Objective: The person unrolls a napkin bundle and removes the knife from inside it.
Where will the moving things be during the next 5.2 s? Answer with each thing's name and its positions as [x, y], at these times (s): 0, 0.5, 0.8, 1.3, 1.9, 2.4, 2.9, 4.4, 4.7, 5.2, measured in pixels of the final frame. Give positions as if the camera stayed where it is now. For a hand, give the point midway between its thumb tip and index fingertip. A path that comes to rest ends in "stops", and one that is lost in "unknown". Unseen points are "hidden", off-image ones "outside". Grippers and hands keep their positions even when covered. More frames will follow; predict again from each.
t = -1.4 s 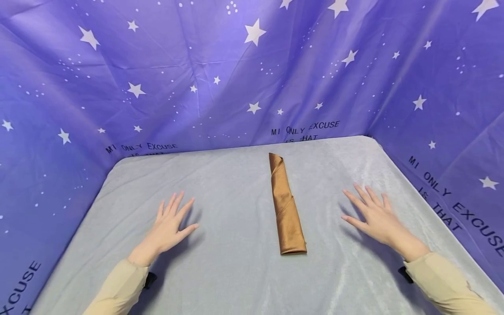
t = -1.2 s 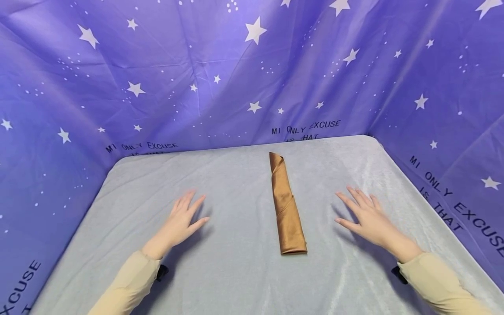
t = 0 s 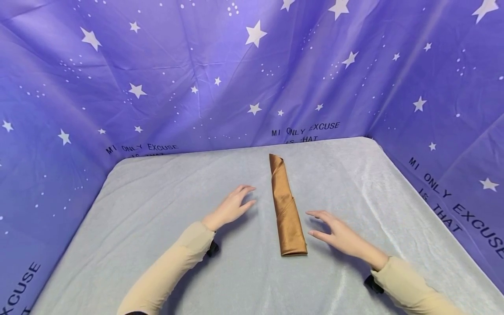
golden brown satin napkin: [288, 213] [288, 213] [288, 213] [288, 213] [287, 212] [287, 212] [287, 212] [306, 211] stops
left hand: [259, 195] [272, 194] [279, 193] [280, 191] [283, 190] [283, 191] [283, 190] [301, 190] stops
right hand: [313, 222] [307, 227] [305, 229] [304, 229] [299, 231] [298, 229] [298, 229] [320, 229] [321, 230] [321, 225]

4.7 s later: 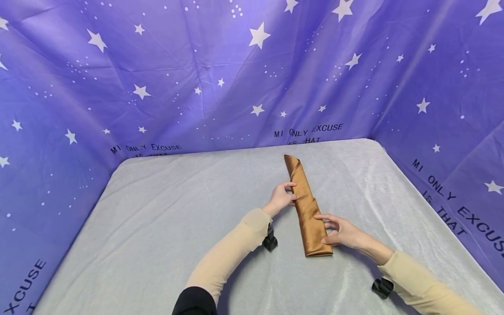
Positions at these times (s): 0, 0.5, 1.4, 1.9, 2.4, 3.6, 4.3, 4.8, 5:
left hand: [302, 191] [305, 191] [310, 197] stops
right hand: [323, 231] [323, 226] [314, 243] [313, 246] [312, 247] [315, 244] [322, 237] [321, 241] [315, 244]

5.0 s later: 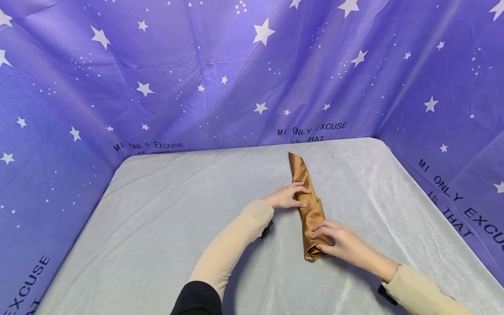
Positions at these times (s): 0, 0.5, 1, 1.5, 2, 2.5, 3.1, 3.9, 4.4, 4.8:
golden brown satin napkin: [312, 214] [312, 214] [312, 213] [313, 214] [314, 214] [315, 215] [318, 216] [319, 217] stops
right hand: [319, 244] [309, 250] [311, 245] [327, 237] [340, 232] [352, 232] [367, 232] [373, 239] [375, 244] [368, 245]

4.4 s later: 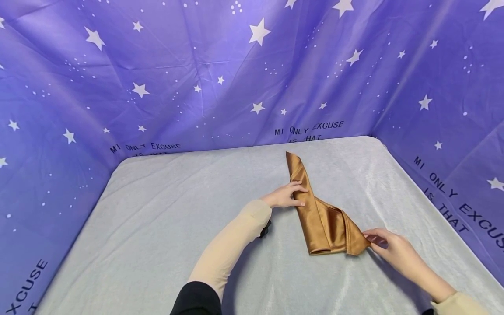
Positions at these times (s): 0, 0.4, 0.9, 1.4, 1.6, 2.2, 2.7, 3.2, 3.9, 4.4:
right hand: [373, 242] [365, 242] [365, 234] [380, 230] [384, 231] [388, 241] [387, 242] [375, 239] [361, 244] [359, 249]

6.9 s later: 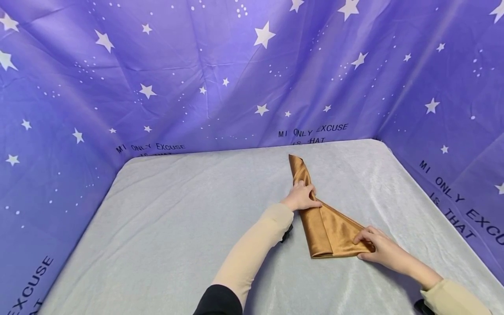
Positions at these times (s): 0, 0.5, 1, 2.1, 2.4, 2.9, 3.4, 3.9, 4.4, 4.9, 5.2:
left hand: [323, 201] [320, 201] [317, 198] [301, 195] [297, 196] [293, 197] [290, 199] [289, 194] [300, 195] [304, 198] [304, 201]

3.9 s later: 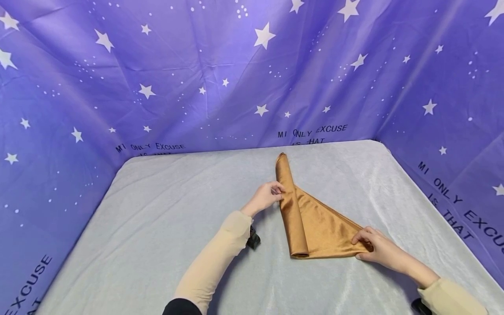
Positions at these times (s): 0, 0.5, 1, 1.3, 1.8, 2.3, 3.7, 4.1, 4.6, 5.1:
golden brown satin napkin: [311, 221] [311, 222] [311, 222] [311, 222] [311, 222] [312, 222] [309, 222] [307, 222] [304, 221] [301, 220]
left hand: [288, 194] [299, 196] [303, 198] [303, 201] [305, 205] [305, 207] [297, 205] [293, 204] [284, 201] [274, 202]

